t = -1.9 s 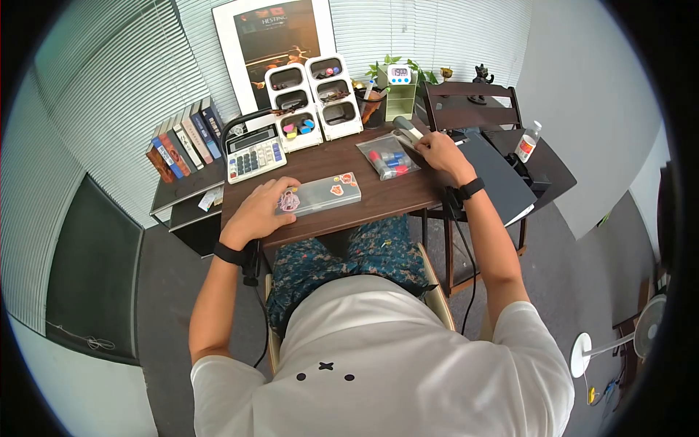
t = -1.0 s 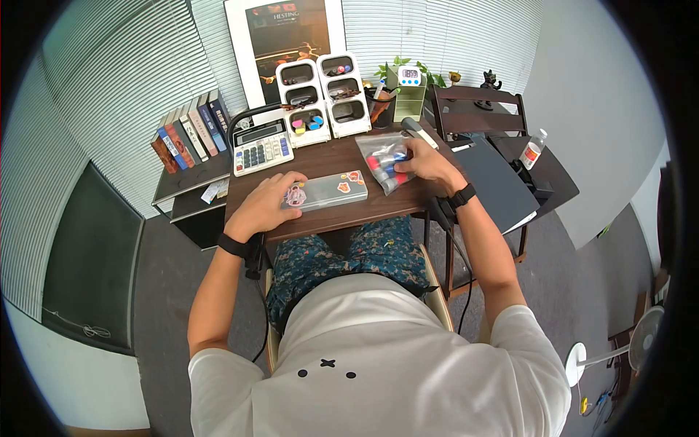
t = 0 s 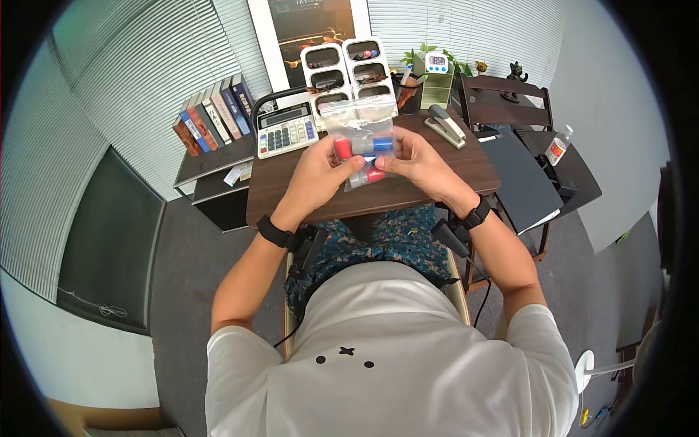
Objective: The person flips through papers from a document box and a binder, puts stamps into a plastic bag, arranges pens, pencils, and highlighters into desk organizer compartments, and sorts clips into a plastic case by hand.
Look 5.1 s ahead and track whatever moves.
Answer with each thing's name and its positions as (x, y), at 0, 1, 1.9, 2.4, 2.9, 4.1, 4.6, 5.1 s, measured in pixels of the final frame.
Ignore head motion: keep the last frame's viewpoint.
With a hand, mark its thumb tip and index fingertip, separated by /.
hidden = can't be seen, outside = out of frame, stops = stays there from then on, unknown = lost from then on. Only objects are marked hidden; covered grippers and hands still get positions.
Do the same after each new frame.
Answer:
blue and gray stamp: (375, 144) (371, 144) (367, 138) (356, 134) (356, 131) hidden hidden (383, 142)
left hand: (363, 162)/(360, 148) (360, 164)/(360, 152) (355, 149)/(361, 150) (352, 157)/(350, 134) (352, 150)/(349, 135) (344, 157)/(349, 147) (353, 163)/(353, 143) (362, 183)/(362, 171)
right hand: (374, 160)/(365, 143) (377, 157)/(366, 147) (378, 150)/(371, 160) (374, 165)/(368, 146) (379, 155)/(378, 139) (374, 155)/(374, 142) (371, 162)/(372, 143) (377, 152)/(375, 132)

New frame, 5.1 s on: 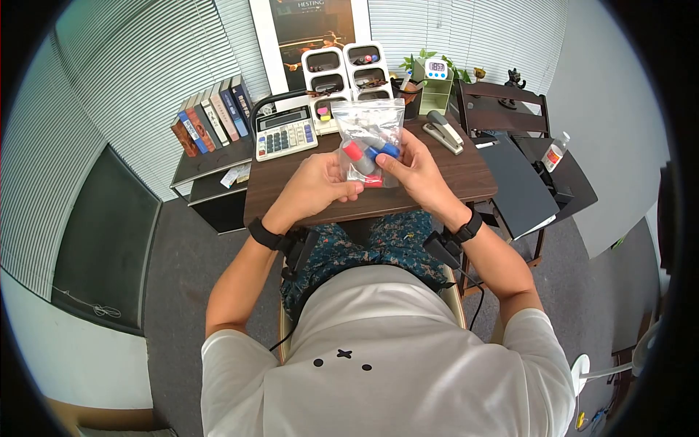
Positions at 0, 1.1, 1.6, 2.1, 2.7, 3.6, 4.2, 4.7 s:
clear zip plastic bag: (368, 142) (366, 157) (364, 161) (414, 146) (412, 157) stops
translucent plastic case with stickers: hidden hidden hidden (343, 163) (355, 187) (347, 189) stops
red and gray stamp: (368, 181) (369, 186) (367, 190) (408, 171) (413, 172) (421, 173) stops
red and gray stamp: (357, 156) (355, 170) (354, 172) (402, 153) (402, 155) stops
left hand: (361, 187)/(361, 175) (360, 168)/(361, 154) (346, 147)/(356, 145) (324, 192)/(322, 158) (340, 207)/(343, 174) (309, 164)/(307, 164) stops
right hand: (377, 157)/(375, 137) (381, 153)/(373, 150) (384, 147)/(373, 149) (427, 138)/(422, 134) (380, 203)/(368, 169) (359, 199)/(361, 189) (343, 213)/(339, 193) (348, 205)/(352, 180)

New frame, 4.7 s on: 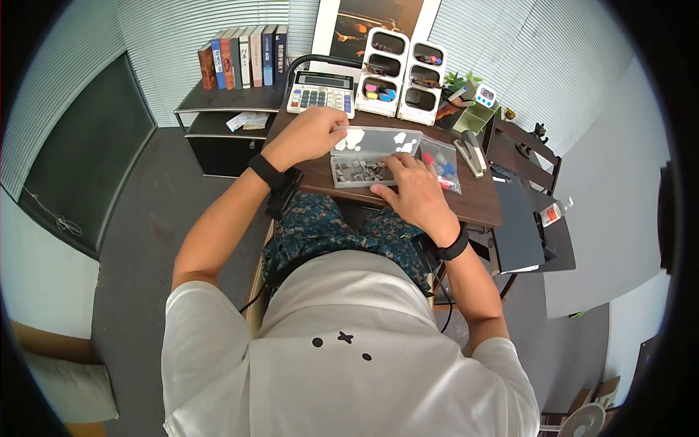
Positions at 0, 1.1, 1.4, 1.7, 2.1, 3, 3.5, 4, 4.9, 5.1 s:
left hand: (344, 132)/(341, 130) (345, 135)/(342, 130) (346, 135)/(342, 132) (344, 137)/(343, 134) (347, 136)/(345, 132) (350, 135)/(347, 130) (349, 134)/(347, 130) (356, 189)/(372, 165) (343, 169)/(361, 133) (349, 169)/(369, 131)
right hand: (375, 187)/(386, 164) (382, 187)/(392, 164) (381, 187)/(386, 168) (383, 190)/(383, 172) (359, 202)/(359, 175) (346, 198)/(350, 168) (361, 200)/(360, 177) (404, 174)/(404, 159) (398, 185)/(406, 168) (401, 186)/(411, 170)

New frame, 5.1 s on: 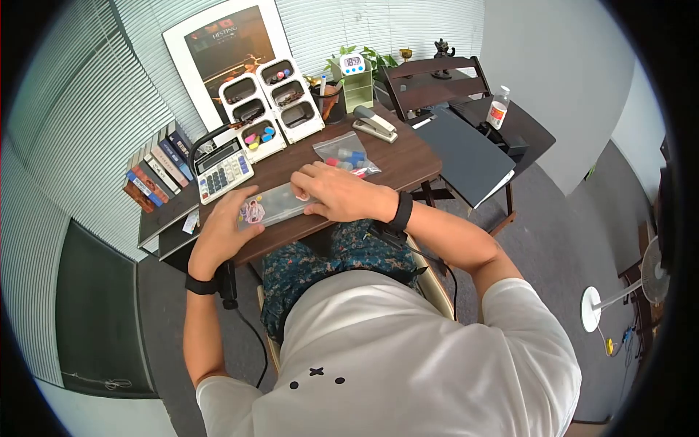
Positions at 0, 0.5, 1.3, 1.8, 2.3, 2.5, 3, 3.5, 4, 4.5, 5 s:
clear zip plastic bag: (345, 155) (345, 155) (345, 155) (345, 155) (317, 176) (301, 188) (286, 190) (278, 190) (283, 197) (284, 196) (294, 183)
translucent plastic case with stickers: (278, 203) (276, 212) (394, 117) (397, 126) stops
red and gray stamp: (351, 176) (351, 176) (351, 176) (351, 176) (330, 197) hidden hidden hidden hidden hidden hidden
red and gray stamp: (336, 164) (336, 164) (336, 164) (336, 164) (314, 184) (303, 202) hidden hidden hidden hidden hidden
left hand: (259, 228)/(254, 187) (258, 235)/(252, 203) (276, 215)/(267, 179) (284, 229)/(280, 201) (285, 211)/(280, 185) (282, 177)/(279, 166) (273, 172)/(283, 172) (277, 161)/(284, 174) (277, 166)/(285, 179) (287, 172)/(284, 187) (284, 163)/(285, 176)
right hand: (310, 211)/(306, 194) (305, 213)/(293, 189) (403, 132)/(411, 119) (365, 143)/(371, 129) (328, 185)/(331, 162) (322, 192)/(315, 176) (287, 187)/(299, 187) (280, 182)/(294, 187) (282, 175)/(281, 190) (289, 182)/(293, 194) (301, 163)/(310, 166)

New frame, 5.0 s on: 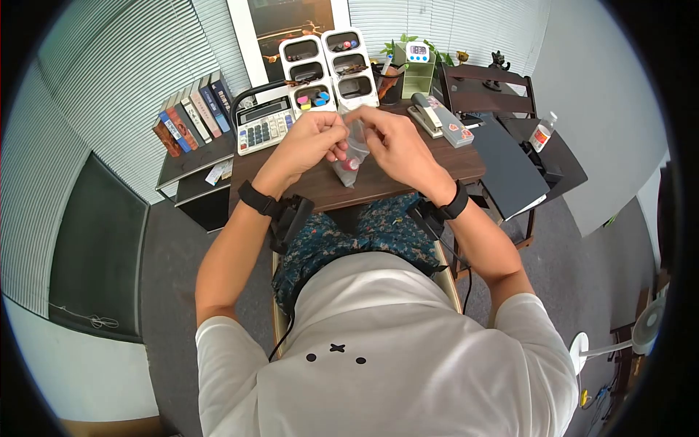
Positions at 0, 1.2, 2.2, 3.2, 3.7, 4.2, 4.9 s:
clear zip plastic bag: (348, 151) (353, 166) (341, 164) (332, 170) (332, 173) (338, 168) (338, 169)
blue and gray stamp: hidden (347, 164) (387, 129) (386, 143) (386, 150) stops
red and gray stamp: hidden hidden (327, 177) (332, 176) (334, 178) (391, 116) (405, 127)
red and gray stamp: hidden (342, 176) (309, 177) stops
left hand: (344, 128)/(343, 141) (345, 193)/(341, 151) (328, 196)/(318, 151) (316, 181)/(310, 160) (324, 185)/(317, 161) stops
right hand: (363, 132)/(369, 138) (365, 171)/(369, 166) (394, 138)/(397, 141) (361, 171)/(354, 166) (351, 177)/(344, 170) (401, 116)/(400, 115) (402, 133)/(399, 124)

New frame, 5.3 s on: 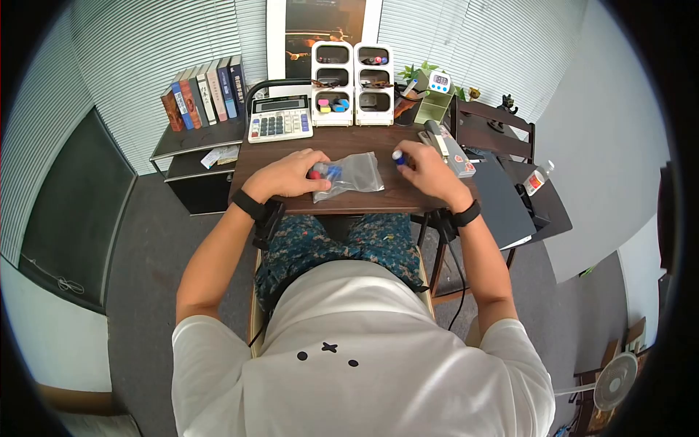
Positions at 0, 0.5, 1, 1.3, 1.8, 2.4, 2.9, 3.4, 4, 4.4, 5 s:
clear zip plastic bag: (348, 175) (349, 176) (344, 177) (343, 180) (349, 175) (350, 179) (350, 178) (350, 171) (358, 177) stops
blue and gray stamp: (400, 157) (429, 163) stops
blue and gray stamp: (329, 170) (329, 172) (329, 171) (334, 172) (359, 164) (415, 167) stops
red and gray stamp: (317, 175) (317, 176) (317, 176) (320, 177) (320, 179) (320, 180) (326, 177) (341, 170) (343, 167) (354, 174) (363, 176)
left hand: (328, 186)/(327, 164) (328, 187)/(327, 164) (329, 186)/(327, 159) (329, 186)/(324, 162) (327, 187)/(325, 163) (320, 181)/(313, 160) (325, 185)/(321, 170) (325, 163)/(322, 158) (337, 162)/(343, 164) (349, 168)/(350, 158) (339, 171)/(350, 155)
right hand: (406, 165)/(401, 157) (426, 171)/(428, 164) (377, 184)/(367, 179) (369, 185)/(349, 179) (383, 175)/(373, 169) (422, 164)/(417, 155) (378, 186)/(368, 182) (373, 177)/(359, 168) (368, 183)/(358, 165) (367, 184)/(358, 163) (372, 179)/(363, 162)

